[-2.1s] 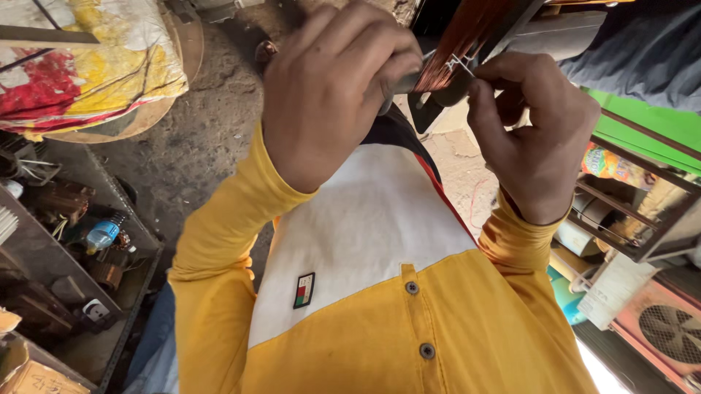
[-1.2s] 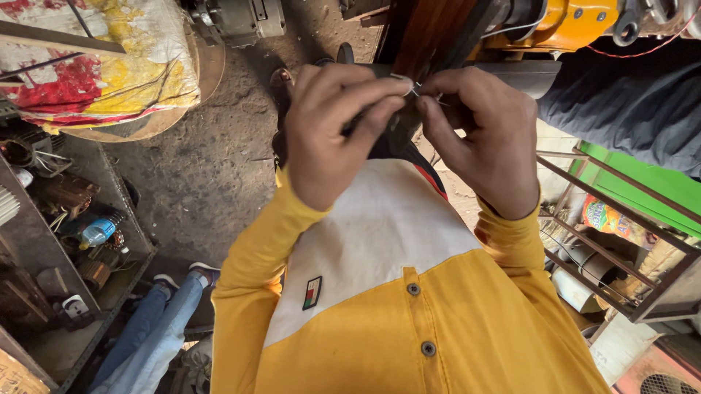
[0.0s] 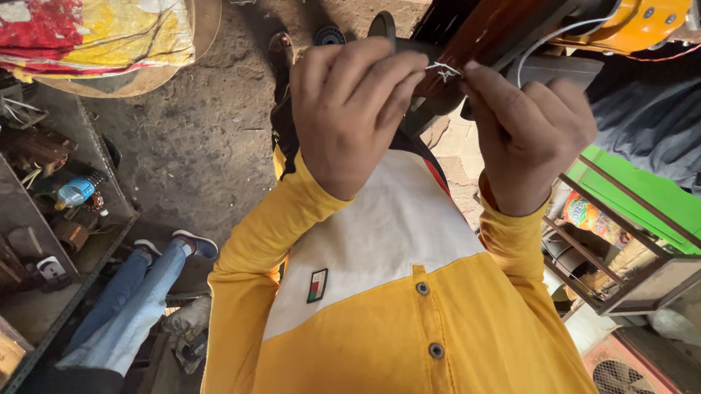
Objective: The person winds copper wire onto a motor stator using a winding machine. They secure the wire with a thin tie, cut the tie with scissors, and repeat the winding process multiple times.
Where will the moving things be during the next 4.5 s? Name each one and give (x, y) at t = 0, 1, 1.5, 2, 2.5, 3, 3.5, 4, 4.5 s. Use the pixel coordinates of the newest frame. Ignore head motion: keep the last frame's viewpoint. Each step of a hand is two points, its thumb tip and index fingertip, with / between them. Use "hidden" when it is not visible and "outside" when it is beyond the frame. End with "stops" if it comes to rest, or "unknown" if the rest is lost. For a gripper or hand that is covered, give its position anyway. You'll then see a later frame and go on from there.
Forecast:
thin white tie: (446, 70) (440, 49) (420, 75) (420, 78) (437, 70) (442, 76) (447, 71) (437, 75) (437, 74)
left hand: (415, 78)/(415, 60) (404, 90)/(410, 69) (407, 93)/(409, 82) (409, 99)/(412, 86) (427, 106)/(421, 92) (432, 78)/(441, 57) (434, 75)/(434, 56) (426, 73)/(427, 55) (402, 109)/(428, 81)
right hand: (464, 84)/(477, 70) (419, 100)/(411, 57) (443, 85)/(440, 76) (446, 97)/(427, 81) (440, 101)/(441, 76) (453, 87)/(450, 73) (459, 71)/(463, 52) (451, 86)/(453, 70) (440, 102)/(445, 88)

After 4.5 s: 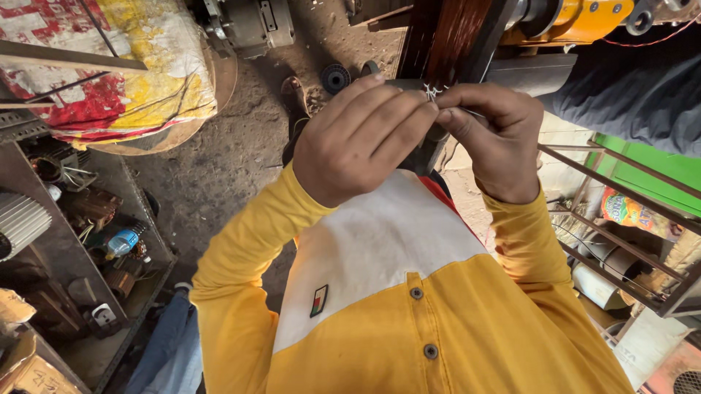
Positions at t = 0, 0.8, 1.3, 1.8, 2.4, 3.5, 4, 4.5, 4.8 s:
thin white tie: (433, 93) (413, 98) (428, 96) (404, 94) (411, 80) (427, 64) (424, 68) hidden hidden
black-handled scissors: hidden hidden hidden hidden (655, 109) (412, 118) (417, 163) outside outside
left hand: (405, 127)/(424, 100) (368, 99)/(356, 66) (399, 113)/(409, 94) (371, 121)/(373, 110) (378, 103)/(374, 93) (386, 100)/(379, 91) (398, 92)/(402, 70) unknown
right hand: (441, 116)/(443, 103) (440, 120)/(439, 105) (430, 144)/(433, 126) unknown

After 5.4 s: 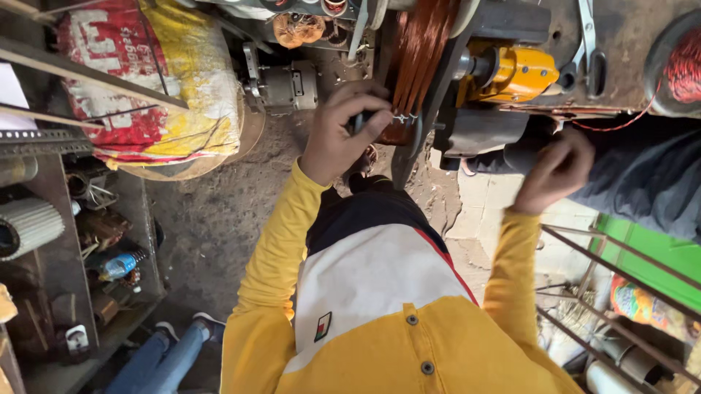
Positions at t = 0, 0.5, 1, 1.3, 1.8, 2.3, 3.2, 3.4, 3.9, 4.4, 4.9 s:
winding frame with copper coil: (422, 55) (399, 95) (363, 137) (374, 114) (376, 85) (381, 90) (354, 59) (364, 16) (373, 41) (378, 66) (372, 10)
left hand: (388, 119)/(386, 109) (362, 131)/(364, 94) (376, 202)/(339, 144) (400, 168)/(337, 127) (405, 134)/(326, 115) (413, 132)/(337, 120) (330, 194)/(294, 181) (392, 126)/(298, 106) (411, 104)/(326, 98) (408, 125)/(331, 114) (357, 111)/(317, 90)
right hand: (556, 141)/(556, 134) (417, 180)/(420, 169) (422, 169)/(369, 133) (430, 82)/(350, 88) (440, 27)/(352, 67) (441, 83)/(334, 94) (439, 11)/outside outside (386, 43)/(353, 15) (383, 130)/(340, 80) outside

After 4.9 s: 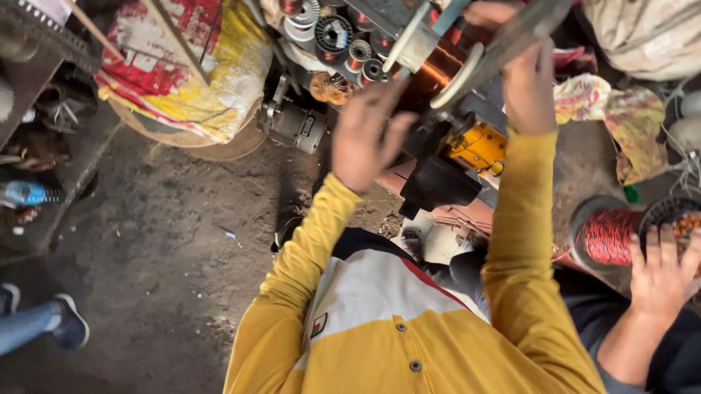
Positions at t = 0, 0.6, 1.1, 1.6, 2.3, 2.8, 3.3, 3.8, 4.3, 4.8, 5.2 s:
winding frame with copper coil: (440, 68) (434, 109) (430, 111) (445, 89) (428, 103) (432, 102) (444, 86) (435, 103) (436, 98) (441, 82) (441, 98)
yellow crank handle: hidden (501, 173) (501, 173) (501, 173) (503, 169) (489, 188) (512, 182) (548, 155) (518, 161) (505, 172) (550, 145)
left hand: (401, 122)/(385, 90) (368, 159)/(382, 149) (361, 168)/(367, 169) (367, 151)/(371, 157) (362, 155)/(366, 155) (362, 155)/(363, 158) (363, 154)/(364, 158) (364, 155)/(366, 157) (356, 164)/(360, 164) (357, 159)/(359, 162) (360, 160)/(362, 162)
right hand: (510, 53)/(487, 37) (389, 186)/(398, 165) (405, 187)/(398, 168) (517, 185)/(526, 165) (484, 186)/(492, 186) (482, 205)/(488, 204) (538, 197)/(526, 210) (582, 150)/(575, 155) (513, 159)/(518, 158) (521, 193)/(514, 206) (578, 145)/(572, 142)

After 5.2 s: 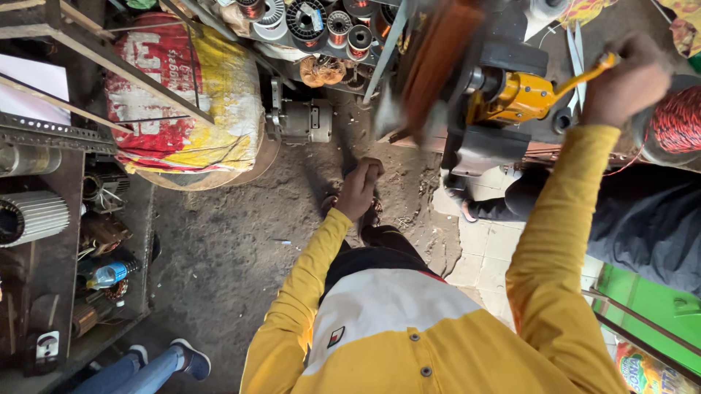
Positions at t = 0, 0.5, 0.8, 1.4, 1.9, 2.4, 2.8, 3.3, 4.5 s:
yellow crank handle: (585, 76) (537, 118) (572, 128) (543, 116) (588, 106) (532, 118) (574, 129) (551, 102) (537, 121)
right hand: (619, 54)/(610, 53) (533, 137)/(536, 139) (605, 122)/(601, 139) (531, 111)/(541, 112) (616, 91)/(615, 97) (537, 115)/(539, 116) (627, 109)/(611, 131) (555, 84)/(547, 85) (532, 133)/(535, 145)

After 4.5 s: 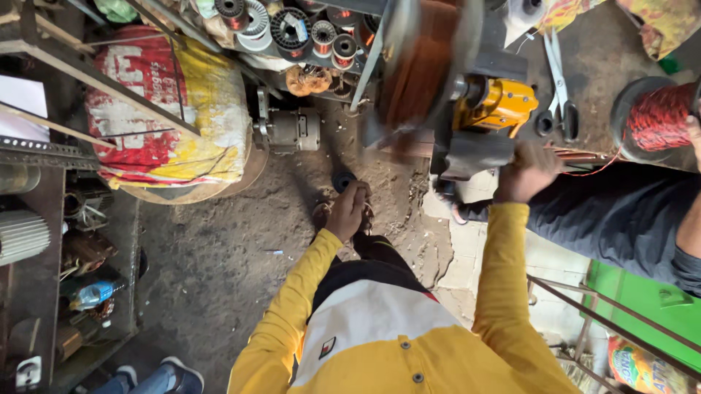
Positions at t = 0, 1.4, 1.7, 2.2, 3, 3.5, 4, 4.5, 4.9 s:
winding frame with copper coil: (422, 66) (419, 80) (433, 75) (427, 77) (420, 76) (426, 70) (424, 72) stops
yellow crank handle: (516, 129) (567, 111) (534, 109) (549, 141) (531, 149) (533, 91) (534, 151) (535, 85) (522, 152)
right hand: (512, 140)/(515, 151) (614, 79)/(595, 92) (539, 86)/(542, 85) (591, 123)/(586, 144) (552, 146)/(549, 161) (554, 78)/(546, 79) (562, 148)/(558, 166) (553, 75)/(549, 72) (530, 149)/(533, 161)

